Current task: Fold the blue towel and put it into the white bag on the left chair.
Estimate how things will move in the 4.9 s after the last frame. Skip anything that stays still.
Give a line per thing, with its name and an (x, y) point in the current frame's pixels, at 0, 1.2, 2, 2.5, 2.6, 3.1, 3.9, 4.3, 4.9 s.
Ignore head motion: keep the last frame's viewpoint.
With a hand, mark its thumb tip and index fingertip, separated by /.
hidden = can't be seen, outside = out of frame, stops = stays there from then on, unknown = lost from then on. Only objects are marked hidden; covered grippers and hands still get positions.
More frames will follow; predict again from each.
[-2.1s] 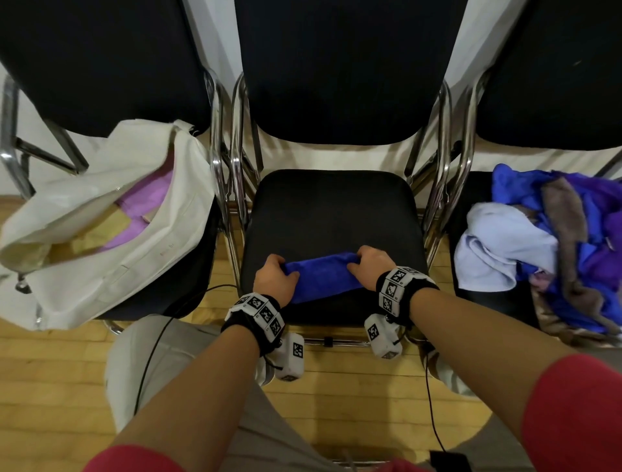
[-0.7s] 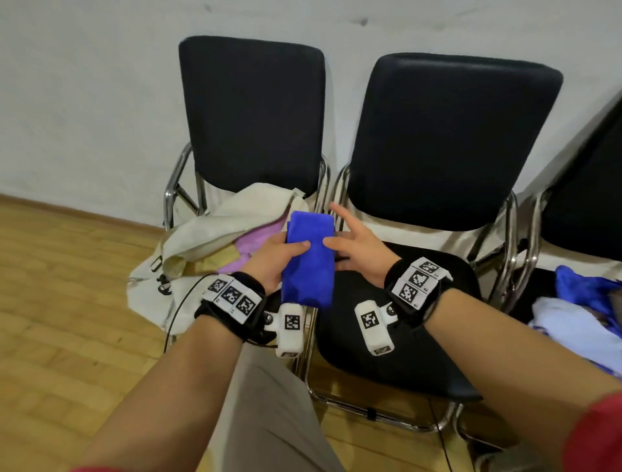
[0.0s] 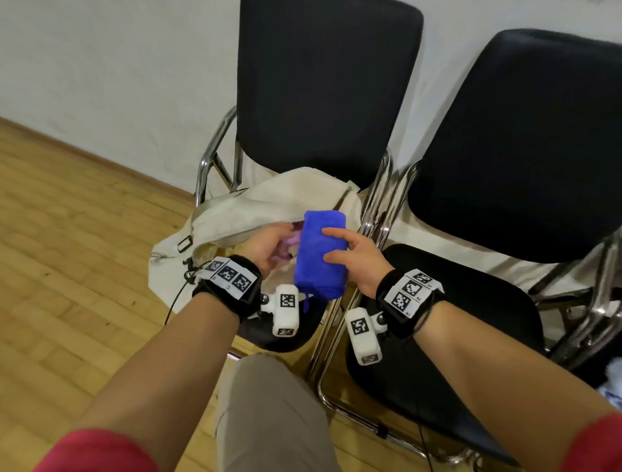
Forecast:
blue towel: (322, 253) (295, 232) (309, 240) (314, 248) (314, 249) (316, 245) (311, 252) (321, 250) (328, 236)
white cloth bag: (248, 229) (256, 239) (258, 243) (256, 243) (257, 245) (257, 240) (260, 247) (258, 247) (254, 242)
left hand: (293, 237)/(299, 229) (299, 216)/(302, 205) (302, 240)/(326, 233) (298, 248)/(318, 247) (294, 247)/(317, 247) (295, 241)/(319, 250) (301, 256)/(315, 256) (317, 255)/(330, 253) (315, 262)/(335, 262)
right hand: (323, 259)/(321, 233) (301, 225)/(299, 206) (354, 255)/(344, 258) (355, 255)/(345, 253) (355, 260)/(348, 259) (346, 238)/(354, 237) (344, 253)/(330, 250) (347, 258)/(343, 263) (351, 241)/(351, 242)

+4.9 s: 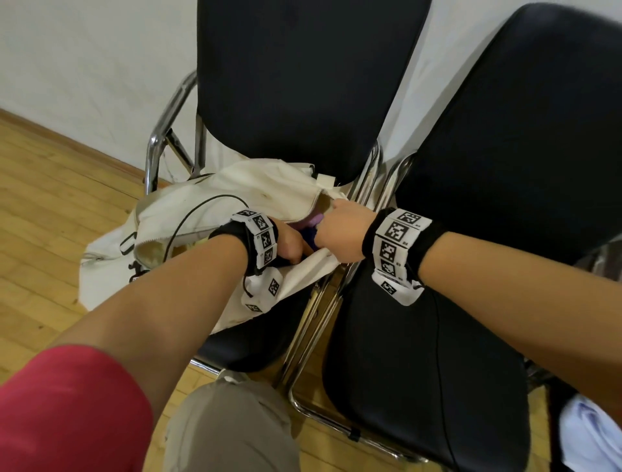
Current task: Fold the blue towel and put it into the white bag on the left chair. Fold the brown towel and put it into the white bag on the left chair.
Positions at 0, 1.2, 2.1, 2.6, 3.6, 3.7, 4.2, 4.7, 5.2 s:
white cloth bag: (219, 240) (268, 288) stops
left hand: (291, 270)/(313, 269) outside/(614, 294) outside outside outside outside outside outside outside
right hand: (334, 249)/(334, 249) outside outside outside outside outside outside outside outside

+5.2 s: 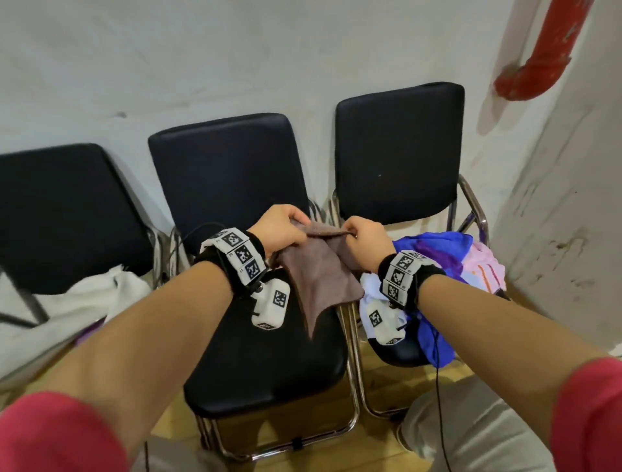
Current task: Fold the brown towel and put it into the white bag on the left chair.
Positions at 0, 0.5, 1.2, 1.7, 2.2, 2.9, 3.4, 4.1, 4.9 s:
brown towel: (320, 270) (248, 287) (230, 286) (231, 259) (254, 349) (265, 360) (269, 357) stops
left hand: (301, 241)/(309, 227) (195, 254)/(204, 255) (168, 252)/(169, 260) (169, 249)/(173, 252) (204, 351)/(204, 360) (212, 352)/(214, 359) (218, 358)/(213, 356) (213, 352)/(207, 355) (221, 395)/(212, 406)
right hand: (349, 236)/(342, 237) (282, 237)/(270, 236) (285, 223)/(285, 226) (286, 223)/(282, 222) (313, 323)/(312, 324) (315, 320)/(311, 319) (315, 322)/(314, 317) (318, 319)/(315, 313) (328, 357)/(335, 353)

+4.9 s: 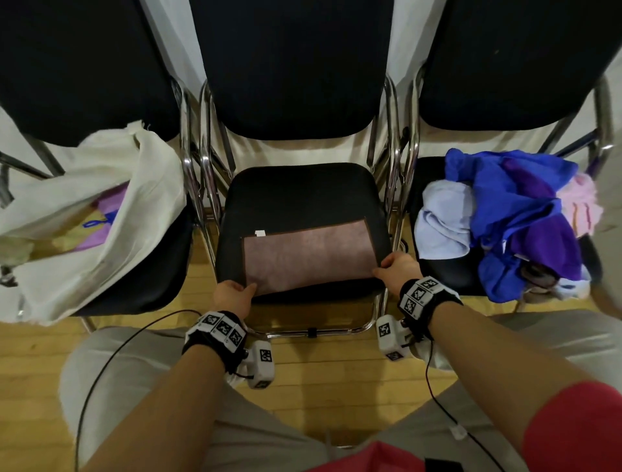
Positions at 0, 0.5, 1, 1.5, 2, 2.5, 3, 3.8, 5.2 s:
brown towel: (310, 256) (309, 258) (309, 259) (327, 257) (325, 253) (288, 262) (292, 257) (292, 260) (292, 250)
left hand: (255, 285)/(246, 294) (253, 288)/(244, 292) (253, 283)/(246, 291) (271, 273)/(263, 273) (320, 265)/(323, 268) (273, 238)/(288, 244) (278, 266)/(283, 253) (269, 275)/(254, 254) (311, 285)/(297, 269)
right hand: (374, 270)/(382, 267) (378, 273)/(379, 273) (365, 262)/(373, 268) (377, 253)/(385, 253) (375, 249)/(371, 240) (282, 244)/(276, 239) (309, 288)/(305, 246) (311, 283)/(303, 258) (318, 276)/(316, 273)

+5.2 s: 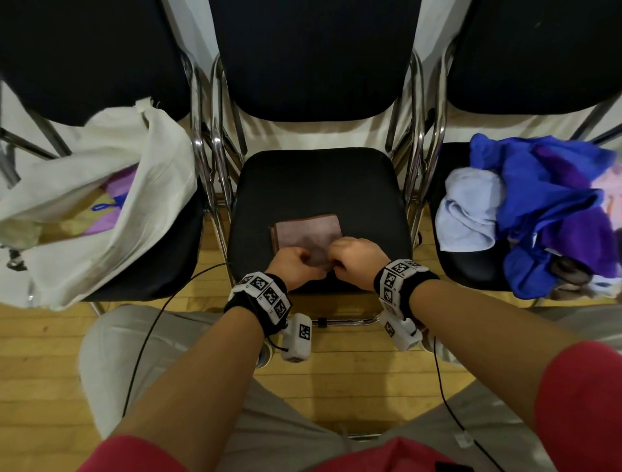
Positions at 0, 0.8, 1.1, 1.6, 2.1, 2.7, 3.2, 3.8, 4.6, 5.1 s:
brown towel: (307, 238) (317, 250) (314, 249) (316, 256) (275, 231) (110, 213) (90, 187) (40, 184) stops
white cloth bag: (99, 204) (99, 204) (99, 204) (99, 204) (99, 204) (99, 204) (110, 197) (110, 185) (111, 179) (116, 185)
left hand: (327, 275)/(312, 258) (301, 259)/(295, 254) (292, 245)/(287, 250) (292, 254)/(284, 257) (267, 239)/(259, 204) (103, 208)/(109, 202) (10, 180)/outside outside outside outside
right hand: (334, 266)/(332, 262) (339, 244)/(342, 244) (334, 237)/(343, 240) (334, 242)/(343, 245) (269, 211)/(267, 185) (109, 192)/(111, 184) (95, 169)/(101, 166) (43, 174)/(39, 172) (31, 173)/(26, 170) (26, 182)/(37, 180)

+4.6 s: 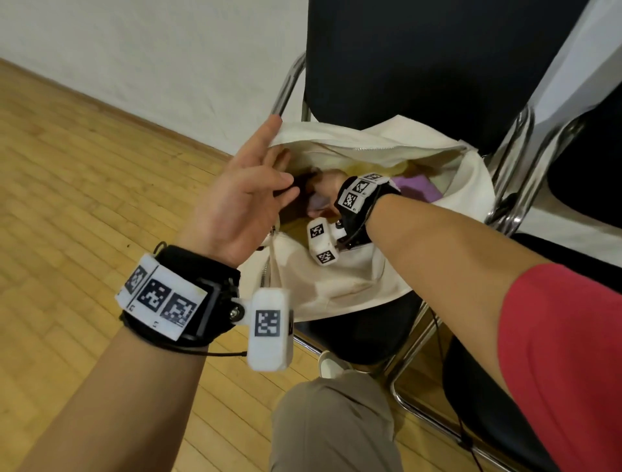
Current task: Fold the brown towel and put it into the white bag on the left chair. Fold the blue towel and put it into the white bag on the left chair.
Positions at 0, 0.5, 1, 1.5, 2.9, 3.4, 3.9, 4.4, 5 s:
brown towel: (311, 199) (301, 191) hidden hidden hidden hidden hidden hidden hidden
white cloth bag: (364, 214) (360, 217) (365, 216) (365, 218) (390, 214) stops
left hand: (287, 188)/(284, 124) (279, 188)/(277, 138) (276, 189)/(277, 146) (286, 183)/(286, 156) outside outside outside unknown
right hand: (304, 184)/(306, 183) (294, 190)/(297, 185) (298, 213)/(297, 197) (293, 225)/(292, 210) outside outside outside unknown

